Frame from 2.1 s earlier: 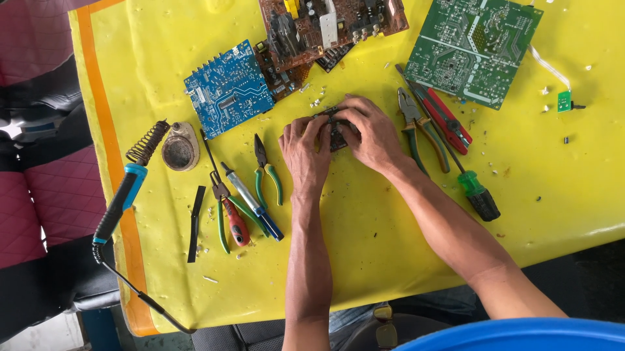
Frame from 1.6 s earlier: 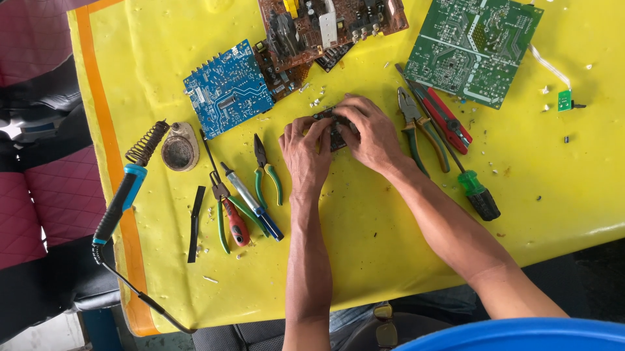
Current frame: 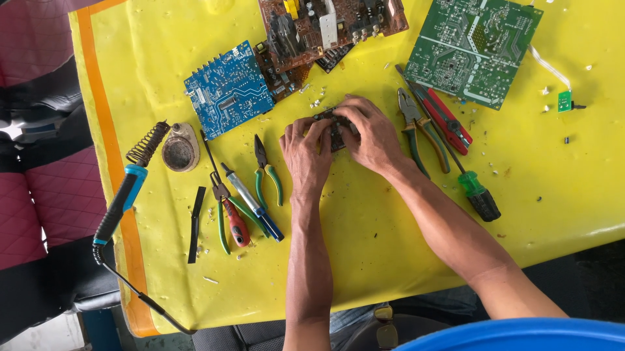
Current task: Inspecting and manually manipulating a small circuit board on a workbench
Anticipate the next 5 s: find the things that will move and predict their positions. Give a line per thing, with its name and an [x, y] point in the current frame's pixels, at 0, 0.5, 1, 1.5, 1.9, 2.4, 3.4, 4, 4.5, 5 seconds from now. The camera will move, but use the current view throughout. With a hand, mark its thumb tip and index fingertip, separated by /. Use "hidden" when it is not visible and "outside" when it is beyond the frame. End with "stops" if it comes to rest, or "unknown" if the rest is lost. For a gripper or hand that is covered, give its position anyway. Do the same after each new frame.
left hand: [327, 130]/[330, 124] [327, 129]/[325, 123] [329, 129]/[325, 128] [328, 129]/[324, 127] [326, 134]/[325, 133] [336, 139]/[330, 136] [335, 135]/[330, 136] [329, 128]/[325, 126] [328, 127]/[324, 123] [327, 125]/[316, 115]

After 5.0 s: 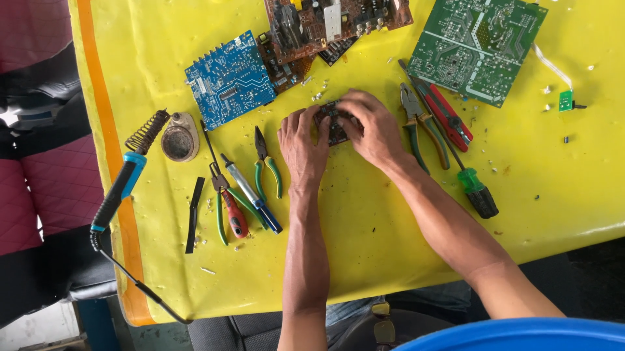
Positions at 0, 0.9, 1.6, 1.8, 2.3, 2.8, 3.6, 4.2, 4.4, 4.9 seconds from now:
left hand: [328, 118]/[318, 108] [331, 140]/[325, 134] [338, 138]/[327, 131] stops
right hand: [343, 119]/[340, 111] [349, 133]/[347, 119] [345, 134]/[344, 127] [346, 132]/[344, 125] [350, 131]/[344, 127] [349, 131]/[344, 125] [345, 133]/[342, 126] [345, 131]/[342, 126] [349, 130]/[345, 126] [348, 124]/[348, 121]

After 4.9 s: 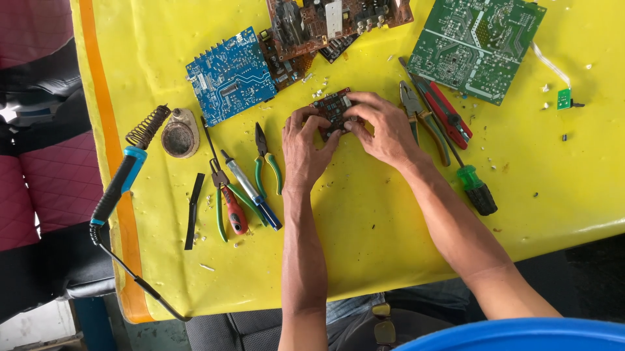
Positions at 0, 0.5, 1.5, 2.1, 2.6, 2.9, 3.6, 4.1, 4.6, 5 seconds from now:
left hand: [338, 134]/[328, 128] [330, 119]/[326, 116] [329, 116]/[322, 105] [330, 115]/[326, 110] [329, 116]/[327, 108] [328, 116]/[327, 108] [323, 117]/[322, 110] [317, 113]/[316, 105] stops
right hand: [348, 121]/[347, 118] [340, 116]/[334, 105] [341, 113]/[339, 99] [341, 113]/[341, 106] [341, 114]/[341, 109] [342, 115]/[340, 110] [352, 108]/[345, 100] [343, 117]/[341, 105] [342, 113]/[340, 103] [348, 117]/[342, 98]

